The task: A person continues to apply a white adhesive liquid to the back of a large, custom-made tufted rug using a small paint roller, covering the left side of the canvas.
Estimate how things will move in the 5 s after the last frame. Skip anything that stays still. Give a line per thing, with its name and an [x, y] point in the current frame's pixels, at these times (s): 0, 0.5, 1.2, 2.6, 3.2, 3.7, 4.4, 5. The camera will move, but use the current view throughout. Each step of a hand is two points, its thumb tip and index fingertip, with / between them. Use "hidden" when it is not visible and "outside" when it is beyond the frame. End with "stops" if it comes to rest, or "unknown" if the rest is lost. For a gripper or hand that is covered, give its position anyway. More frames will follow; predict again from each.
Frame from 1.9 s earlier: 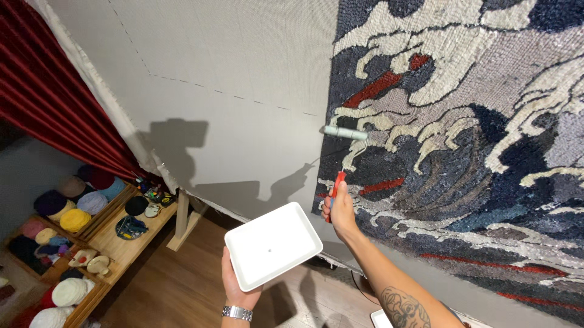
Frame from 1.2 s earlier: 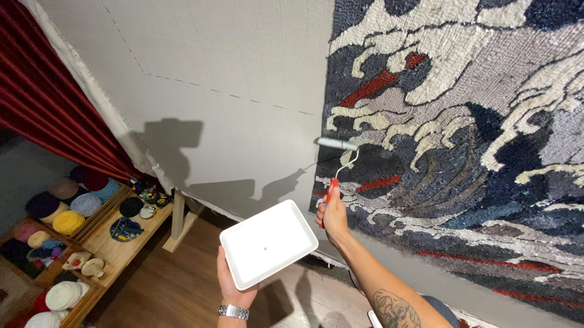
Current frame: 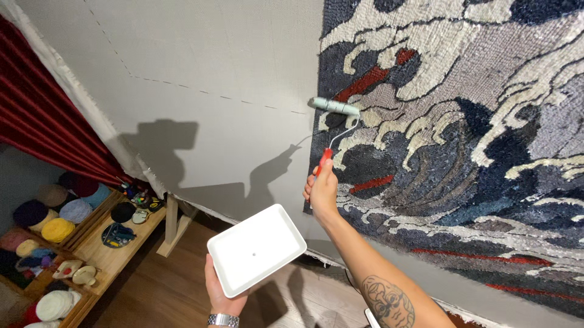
white rectangular tray: [256, 251] [256, 251] [261, 250] [286, 242] [292, 240] [304, 232] [310, 228] [317, 229]
small red-handled paint roller: [329, 147] [332, 164] [345, 160] [375, 153] [366, 153] [350, 153] [367, 157] [432, 183]
left hand: [209, 254]/[231, 237] [208, 254]/[229, 236] [214, 253]/[237, 237] [239, 242]/[263, 227] [246, 238]/[268, 224] [260, 225]/[282, 214] [265, 219]/[289, 210] [273, 216]/[297, 209]
right hand: [332, 160]/[315, 174] [334, 177]/[321, 190] [348, 172]/[345, 190] [387, 161]/[403, 179] [375, 160]/[391, 180] [361, 160]/[372, 180] [376, 163]/[389, 186] [445, 194]/[460, 218]

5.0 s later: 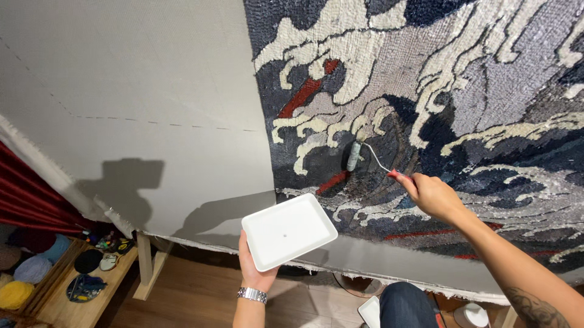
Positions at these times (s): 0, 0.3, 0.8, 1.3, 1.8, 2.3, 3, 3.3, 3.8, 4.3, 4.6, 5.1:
white rectangular tray: [289, 232] [296, 230] [302, 228] [307, 228] [304, 228] [296, 227] [289, 229] stops
small red-handled paint roller: [386, 169] [353, 168] [388, 162] [362, 150] [345, 143] [351, 159] [344, 160] [345, 167] [336, 156] [346, 172] [339, 169] [336, 168]
left hand: [244, 229]/[267, 217] [251, 226]/[274, 216] [257, 222]/[279, 213] [262, 222]/[284, 212] [259, 223]/[281, 213] [251, 225]/[273, 213] [243, 228]/[265, 217] [239, 228]/[262, 216] stops
right hand: [398, 177]/[415, 197] [364, 175]/[379, 191] [400, 170]/[417, 192] [374, 158]/[389, 182] [354, 152]/[363, 175] [360, 170]/[365, 191] [351, 171]/[354, 192] [350, 179]/[353, 199] [342, 167]/[338, 187] [352, 185]/[355, 205] [344, 181]/[344, 200] [342, 178]/[342, 199]

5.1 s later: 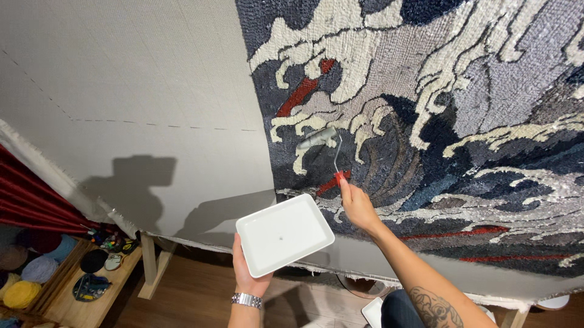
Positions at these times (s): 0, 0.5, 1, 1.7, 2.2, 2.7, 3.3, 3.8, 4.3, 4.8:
white rectangular tray: [285, 235] [284, 236] [279, 233] [274, 239] [266, 243] [281, 237] [285, 239] stops
small red-handled paint roller: [337, 169] [349, 188] [337, 179] [321, 170] [316, 156] [389, 178] [371, 197] [366, 190] [358, 159] [365, 171]
left hand: [237, 233]/[260, 220] [236, 235]/[258, 222] [231, 234]/[253, 221] [226, 240]/[249, 226] [217, 246]/[240, 230] [233, 236]/[257, 222] stops
right hand: [342, 180]/[343, 202] [354, 199]/[356, 219] [342, 191]/[343, 208] [326, 181]/[328, 201] [322, 165]/[323, 187] [400, 188]/[415, 208] [374, 214]/[373, 229] [367, 205]/[365, 219] [360, 174]/[357, 189] [367, 186]/[362, 200]

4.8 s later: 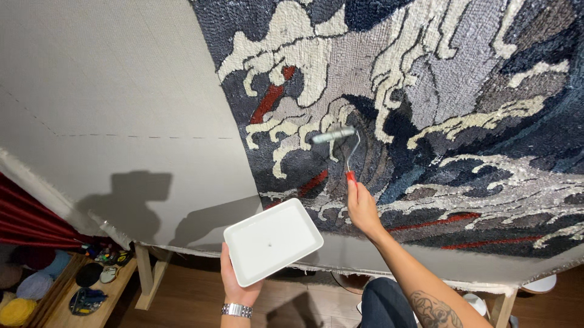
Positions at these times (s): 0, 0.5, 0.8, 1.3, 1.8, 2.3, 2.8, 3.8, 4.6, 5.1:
white rectangular tray: [273, 242] [273, 243] [276, 241] [278, 242] [280, 239] [282, 239] [283, 240] [290, 237] [296, 234] [294, 232]
small red-handled paint roller: [349, 169] [375, 208] [360, 173] [372, 206] [363, 169] [367, 179] [381, 211] [373, 173] [352, 151] [387, 174]
left hand: [225, 242]/[248, 228] [226, 243]/[248, 229] [229, 241]/[251, 227] [230, 240]/[254, 226] [234, 237]/[256, 224] [235, 236]/[258, 224] [238, 235]/[260, 224] [243, 232]/[265, 219] [249, 229]/[270, 217] [245, 227]/[268, 215]
right hand: [351, 183]/[348, 197] [377, 220]/[375, 237] [361, 185]/[354, 203] [375, 216]/[374, 236] [365, 180]/[364, 198] [369, 190]/[365, 210] [382, 220]/[380, 240] [375, 186]/[374, 202] [357, 161]/[361, 177] [394, 186]/[402, 203]

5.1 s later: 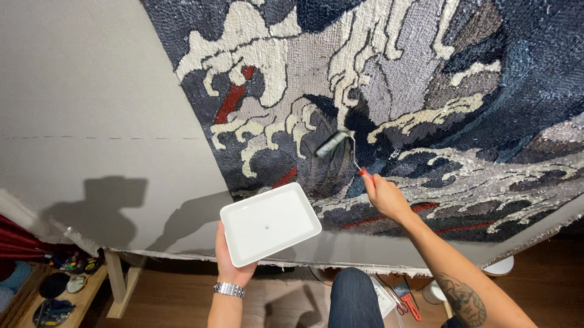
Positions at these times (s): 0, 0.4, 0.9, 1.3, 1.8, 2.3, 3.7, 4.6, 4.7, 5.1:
white rectangular tray: [270, 224] [281, 221] [307, 217] [326, 220] [332, 220] [340, 222] [352, 222] [347, 215] stops
small red-handled paint roller: [358, 166] [369, 179] [358, 211] [351, 214] [372, 208] [382, 219] [400, 220] [385, 213] [380, 210] [370, 212]
left hand: [222, 221]/[244, 209] [229, 215]/[256, 208] [257, 208]/[282, 200] [278, 206]/[304, 200] [283, 206]/[309, 200] [289, 209]/[314, 205] [303, 210]/[329, 205] [302, 203]/[327, 200] [301, 203]/[325, 200] [300, 200]/[322, 197]
right hand: [364, 177]/[372, 193] [380, 184]/[390, 205] [380, 223]/[379, 218] [371, 227]/[366, 219] [391, 222]/[386, 211] [405, 230]/[402, 225] [424, 226]/[425, 245] [397, 228]/[388, 234] [388, 225]/[379, 230] [375, 229]/[368, 236]

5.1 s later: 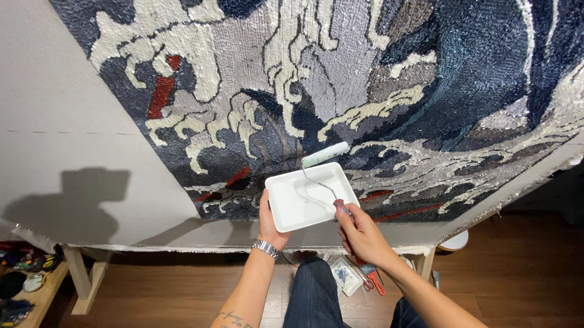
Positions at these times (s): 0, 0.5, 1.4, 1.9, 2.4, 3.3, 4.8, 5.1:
white rectangular tray: [311, 197] [319, 200] [314, 201] [312, 204] [310, 204] [308, 206] [316, 209] [316, 206]
small red-handled paint roller: [336, 197] [340, 190] [333, 172] [324, 179] [321, 174] [315, 173] [362, 173] [364, 181]
left hand: [267, 187]/[290, 183] [278, 187]/[301, 185] [278, 189]/[301, 188] [273, 193]/[294, 192] [271, 193]/[294, 191] [269, 192]/[293, 191] [276, 195]/[300, 193] [277, 192]/[300, 190]
right hand: [340, 213]/[334, 220] [342, 204]/[336, 212] [333, 180]/[326, 194] [323, 188]/[315, 200] [320, 182]/[313, 194] [313, 181]/[307, 192] [362, 180]/[355, 192] [366, 190]/[359, 201]

